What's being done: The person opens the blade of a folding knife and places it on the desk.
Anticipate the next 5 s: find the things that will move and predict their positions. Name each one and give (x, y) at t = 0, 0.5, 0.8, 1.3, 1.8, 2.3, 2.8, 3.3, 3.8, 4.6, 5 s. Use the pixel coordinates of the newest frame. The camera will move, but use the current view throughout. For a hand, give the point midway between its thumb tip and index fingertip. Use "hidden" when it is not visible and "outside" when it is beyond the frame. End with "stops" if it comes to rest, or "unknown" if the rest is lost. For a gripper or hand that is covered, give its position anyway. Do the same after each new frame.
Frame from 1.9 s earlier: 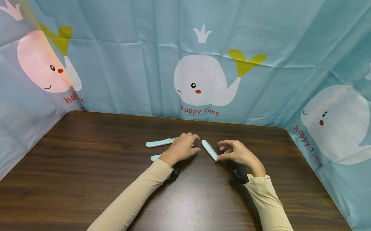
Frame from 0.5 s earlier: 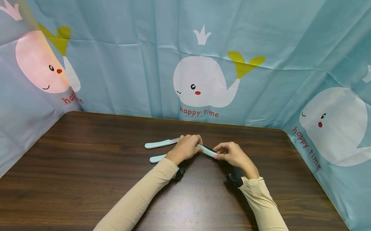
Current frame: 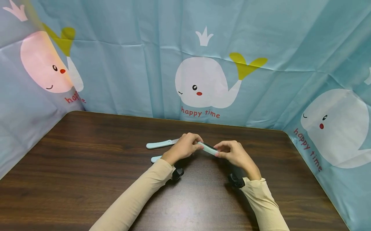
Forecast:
light blue folding knife: (209, 150) (204, 151) (201, 154) (192, 159) (186, 164) (185, 166) (185, 163) (187, 163) (186, 170) (187, 163) (185, 167)
left hand: (200, 148) (195, 149) (191, 153) (182, 157) (175, 163) (177, 165) (176, 166) (172, 166) (176, 170) (172, 164) (171, 164)
right hand: (211, 153) (206, 154) (202, 157) (193, 161) (187, 165) (182, 165) (184, 160) (185, 156) (182, 162) (194, 150) (192, 157)

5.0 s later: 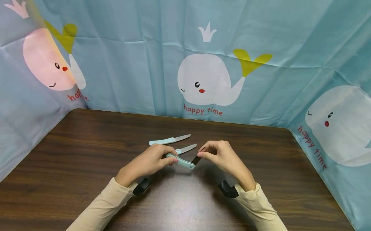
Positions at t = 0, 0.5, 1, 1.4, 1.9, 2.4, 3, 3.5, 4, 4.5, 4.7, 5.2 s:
light blue folding knife: (187, 165) (188, 157) (190, 150) (190, 150) (189, 153) (189, 156) (188, 155) (189, 149) (190, 147) (193, 150) (193, 153) (191, 162)
left hand: (174, 163) (173, 157) (172, 147) (172, 148) (175, 155) (174, 161) (175, 159) (175, 152) (174, 151) (173, 158) (172, 160) (172, 172)
right hand: (194, 156) (201, 150) (206, 146) (203, 146) (201, 147) (199, 151) (199, 153) (202, 149) (202, 148) (206, 146) (207, 148) (206, 153)

